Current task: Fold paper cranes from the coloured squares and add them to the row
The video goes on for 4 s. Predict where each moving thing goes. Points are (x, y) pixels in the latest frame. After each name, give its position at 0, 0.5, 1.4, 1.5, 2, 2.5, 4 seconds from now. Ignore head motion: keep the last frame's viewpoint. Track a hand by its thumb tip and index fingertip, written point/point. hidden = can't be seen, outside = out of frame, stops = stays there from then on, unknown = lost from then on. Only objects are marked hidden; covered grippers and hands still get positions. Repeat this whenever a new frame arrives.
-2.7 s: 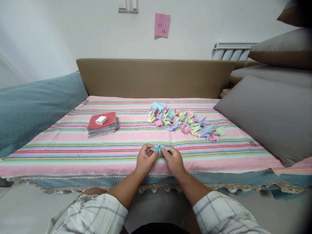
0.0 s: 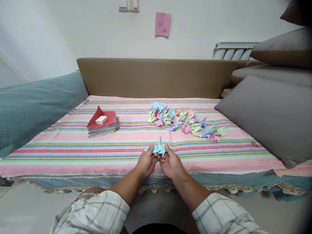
light blue paper crane: (159, 149) (159, 149) (157, 143) (158, 143) (159, 143) (166, 138) (188, 134)
left hand: (153, 143)/(155, 153) (154, 144)/(156, 148) (149, 143)/(152, 146) (150, 143)/(153, 147) (156, 146)/(154, 149) (152, 143)/(154, 147) (154, 145)/(154, 149)
right hand: (165, 144)/(163, 149) (165, 144)/(164, 148) (168, 145)/(169, 146) (163, 148)/(165, 146) (164, 147)/(163, 147) (171, 141)/(170, 142) (193, 134)/(192, 139)

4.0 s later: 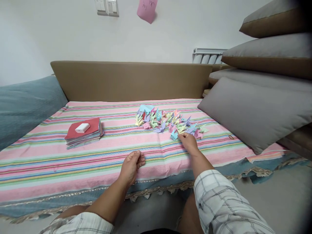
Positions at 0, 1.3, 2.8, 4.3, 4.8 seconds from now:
red paper square: (85, 128) (85, 128) (88, 127) (79, 116) (90, 132)
left hand: (141, 151)/(142, 154) (111, 140)/(113, 141) (87, 135)/(88, 136) (79, 120)/(77, 120) (83, 127)/(79, 129)
right hand: (179, 134)/(179, 139) (160, 148)/(159, 150) (152, 152)/(153, 154) (152, 153)/(151, 155) (151, 153)/(151, 156)

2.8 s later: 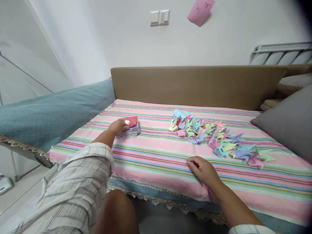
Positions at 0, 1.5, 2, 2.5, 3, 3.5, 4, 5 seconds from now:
red paper square: (131, 122) (128, 111) (132, 126) (148, 137) (171, 153) (177, 167) (177, 163) (177, 156)
left hand: (129, 128)/(129, 128) (126, 114)/(124, 114) (127, 120)/(125, 121) unknown
right hand: (189, 162)/(188, 164) (188, 163)/(186, 165) (188, 163)/(185, 165) (188, 163)/(186, 164) (189, 166)/(189, 154) (191, 169)/(183, 164) (194, 168)/(187, 164) (196, 166)/(191, 164)

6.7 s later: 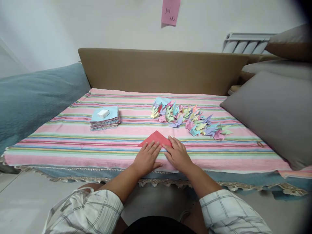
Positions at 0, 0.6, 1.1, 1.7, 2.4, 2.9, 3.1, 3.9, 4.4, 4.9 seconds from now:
red paper square: (156, 139) (158, 139) (156, 140) (157, 140) (154, 142) (159, 144) (158, 146) (156, 143) (156, 138) (156, 137)
left hand: (162, 165)/(162, 147) (160, 164)/(159, 145) (144, 148)/(142, 139) (142, 145)/(144, 145) (157, 162)/(158, 151) (147, 150)/(150, 150) (146, 149)/(147, 151) (142, 147)/(139, 148) (142, 142)/(139, 144) (161, 162)/(160, 144)
right hand: (166, 152)/(163, 145) (176, 151)/(173, 147) (173, 148)/(172, 142) (175, 148)/(172, 148) (168, 150)/(165, 153) (166, 157)/(161, 156) (171, 149)/(167, 145) (172, 147)/(169, 145) (170, 142)/(170, 144) (168, 143)/(172, 142)

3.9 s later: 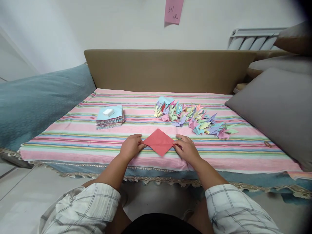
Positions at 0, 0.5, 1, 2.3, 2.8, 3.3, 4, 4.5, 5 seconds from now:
red paper square: (159, 142) (159, 136) (159, 135) (158, 138) (158, 138) (160, 148) (161, 133) (159, 140) (162, 141)
left hand: (145, 145)/(143, 146) (145, 141)/(142, 142) (165, 160)/(163, 142) (146, 144)/(145, 139) (140, 145)/(146, 142) (147, 159)/(153, 146) (148, 135)/(145, 138) (152, 136)/(148, 140) (157, 147)/(157, 144)
right hand: (175, 146)/(172, 144) (173, 141)/(174, 143) (171, 141)/(175, 141) (174, 145)/(174, 140) (178, 146)/(173, 146) (177, 147)/(173, 147) (180, 137)/(178, 136) (165, 145)/(162, 141) (160, 146)/(159, 142)

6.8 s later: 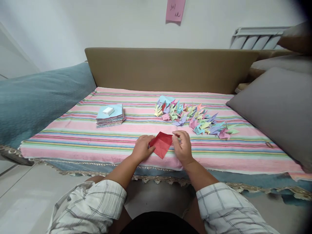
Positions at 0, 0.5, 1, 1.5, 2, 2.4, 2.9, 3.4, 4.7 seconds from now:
left hand: (154, 147)/(158, 137) (155, 147)/(158, 137) (154, 147)/(158, 138) (154, 149)/(159, 138) (161, 157)/(161, 141) (157, 153)/(158, 145) (154, 149)/(155, 143) (153, 147)/(156, 144) (151, 142)/(154, 142)

